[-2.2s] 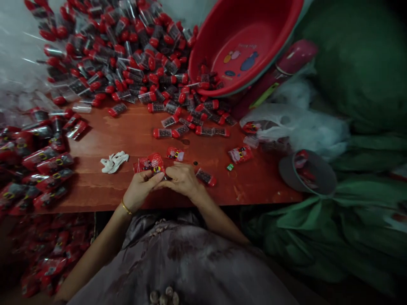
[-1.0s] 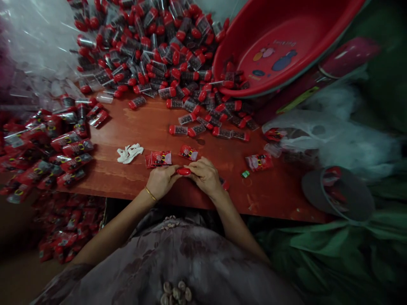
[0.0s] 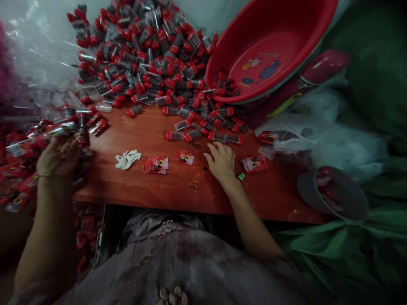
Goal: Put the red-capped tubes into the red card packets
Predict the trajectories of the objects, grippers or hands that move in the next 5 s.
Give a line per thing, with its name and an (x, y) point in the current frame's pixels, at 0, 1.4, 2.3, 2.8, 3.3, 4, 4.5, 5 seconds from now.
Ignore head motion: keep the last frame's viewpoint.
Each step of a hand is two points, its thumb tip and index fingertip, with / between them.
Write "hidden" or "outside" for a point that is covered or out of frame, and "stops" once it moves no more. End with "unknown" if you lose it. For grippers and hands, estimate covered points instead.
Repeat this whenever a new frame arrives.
red-capped tube: hidden hidden (215, 158) (215, 160) (213, 164) (203, 175) (200, 174) (199, 177)
left hand: (63, 130)/(77, 141) (186, 151)/(183, 156) (187, 149)/(183, 154) (182, 152)/(176, 157) (181, 152)/(176, 157) (184, 155)/(181, 160) (186, 157)/(183, 159) (182, 154)/(180, 160)
right hand: (204, 156)/(204, 147) (189, 152)/(189, 164) (214, 169)/(209, 157) (210, 162)/(222, 157) (209, 167)/(213, 163) (204, 182)/(201, 167) (201, 180)/(199, 165) (199, 183)/(199, 169)

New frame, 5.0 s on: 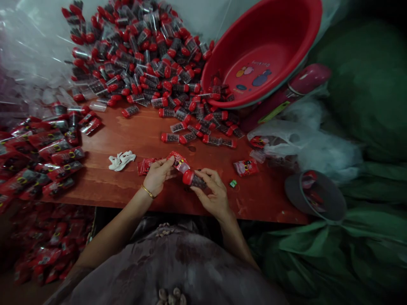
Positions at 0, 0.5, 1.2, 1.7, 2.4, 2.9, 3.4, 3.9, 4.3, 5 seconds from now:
red card packet: (179, 163) (179, 163) (180, 169) (177, 165) (175, 159) (170, 160) (166, 161) (172, 163) (149, 153) hidden
red-capped tube: (194, 180) (193, 179) (192, 181) (191, 174) (184, 167) (184, 170) (178, 170) hidden hidden hidden
red-capped tube: (212, 140) (212, 140) (212, 140) (212, 140) (212, 140) (212, 140) (212, 140) (212, 140) (212, 140) (198, 138)
red-capped tube: (228, 142) (228, 142) (228, 142) (228, 142) (228, 142) (228, 142) (228, 142) (228, 142) (228, 142) (208, 141)
left hand: (177, 156)/(175, 162) (183, 162)/(181, 164) (180, 161)/(181, 163) (189, 171)/(185, 168) (188, 168)/(187, 172) (185, 163)/(184, 163) (184, 163)/(185, 166) (184, 168)/(187, 174) (156, 153)/(160, 159) (164, 174)/(163, 163)
right hand: (194, 185)/(193, 171) (194, 185)/(193, 171) (192, 186)/(192, 172) (189, 178)/(192, 165) (187, 171)/(184, 173) (181, 173)/(179, 169) (180, 174)/(178, 173) (179, 173)/(186, 181) (201, 163)/(203, 163) (195, 140)/(201, 132)

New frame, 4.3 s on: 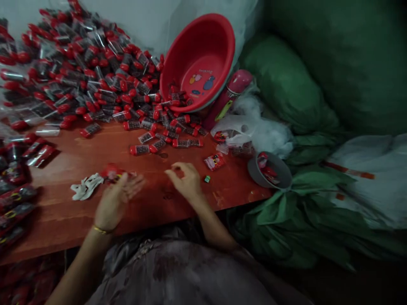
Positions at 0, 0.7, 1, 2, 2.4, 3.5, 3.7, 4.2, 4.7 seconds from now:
red card packet: hidden (132, 182) (132, 182) (131, 182) (132, 178) (133, 178) (139, 182) (133, 173) (127, 172)
red-capped tube: (180, 143) (166, 146) (146, 152) (145, 152) (145, 152) (154, 185) (153, 186) (147, 180) (144, 180)
red-capped tube: (195, 143) (175, 146) (166, 148) (169, 156) stops
left hand: (122, 172)/(129, 177) (139, 189)/(136, 178) (133, 191)/(128, 176) (129, 181)/(133, 176) (131, 175)/(134, 174) (131, 174)/(136, 175) (134, 175)/(138, 176) (143, 175)/(142, 181) (139, 171)/(142, 172)
right hand: (171, 170)/(174, 169) (165, 147)/(169, 139) (142, 164)/(141, 153) (135, 179)/(135, 182) (137, 175)/(140, 184) (160, 190)/(157, 177) (158, 190)/(154, 177) (149, 184)/(148, 171) (143, 185)/(146, 170)

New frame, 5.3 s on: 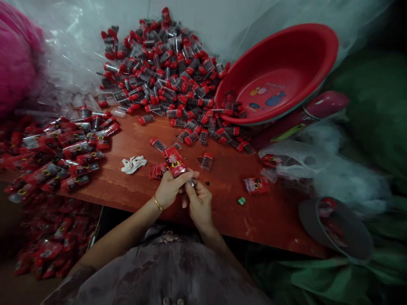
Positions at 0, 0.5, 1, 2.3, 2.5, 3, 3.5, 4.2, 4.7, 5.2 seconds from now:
red card packet: (176, 162) (183, 161) (187, 162) (203, 181) (204, 180) (204, 180) (204, 179) (205, 180) (200, 175) (202, 176)
left hand: (193, 172)/(194, 174) (196, 175)/(198, 177) (201, 171)/(200, 177) (200, 186)/(201, 178) (199, 186)/(201, 178) (199, 186)/(200, 180) (196, 186)/(200, 182) (195, 190)/(198, 175) (201, 183)/(203, 177) (203, 183)/(205, 180)
right hand: (186, 183)/(182, 186) (190, 183)/(187, 187) (190, 186)/(188, 187) (210, 185)/(206, 185) (210, 185)/(206, 184) (206, 191)/(203, 187) (198, 187)/(199, 185) (194, 185)/(198, 186) (210, 183)/(206, 182) (211, 183)/(208, 184)

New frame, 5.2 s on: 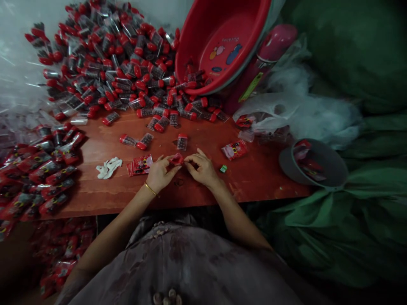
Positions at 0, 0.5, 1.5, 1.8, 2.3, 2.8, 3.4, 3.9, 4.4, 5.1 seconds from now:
red card packet: (177, 159) (177, 163) (177, 162) (177, 163) (178, 162) (178, 163) (179, 167) (181, 166) hidden hidden
left hand: (180, 166)/(181, 162) (181, 167)/(180, 162) (181, 167)/(183, 165) (181, 168)/(182, 164) (181, 170)/(183, 162) (179, 171)/(183, 160) (178, 171)/(180, 163) (180, 174)/(182, 166) (15, 168)/(49, 161) (128, 170)/(124, 163)
right hand: (186, 163)/(184, 165) (185, 163)/(184, 166) (185, 164)/(183, 164) (181, 168)/(177, 163) (185, 165)/(182, 166) (186, 165)/(184, 169) (183, 169)/(182, 172) (184, 170)/(182, 172) (170, 166)/(166, 163) (145, 166)/(142, 167)

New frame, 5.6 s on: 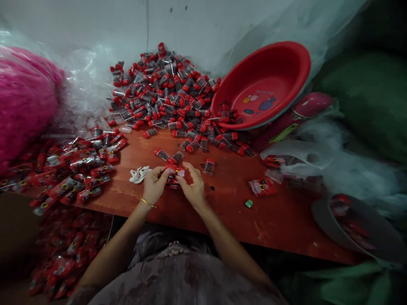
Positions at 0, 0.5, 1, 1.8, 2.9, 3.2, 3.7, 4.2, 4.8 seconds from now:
red-capped tube: (209, 167) (209, 167) (210, 166) (203, 197) (183, 186) (184, 184) (174, 185) hidden hidden
red card packet: (174, 172) (182, 178) (183, 174) (191, 184) (173, 176) (172, 176) (163, 175) hidden hidden
red-capped tube: (162, 155) (162, 155) (162, 155) (162, 155) (162, 155) (162, 155) (162, 155) (158, 153) (208, 170)
left hand: (170, 169)/(171, 171) (180, 172)/(178, 181) (181, 167)/(177, 174) (191, 176)/(189, 180) (186, 176)/(190, 182) (188, 181)/(191, 180) (171, 175)/(177, 176) (102, 152)/(110, 151) (155, 170)/(155, 165)
right hand: (179, 174)/(180, 165) (187, 173)/(184, 181) (200, 165)/(212, 162) (209, 198)/(204, 199) (187, 187)/(184, 191) (183, 186)/(179, 188) (173, 187)/(174, 191) (158, 157)/(159, 148) (179, 179)/(176, 173)

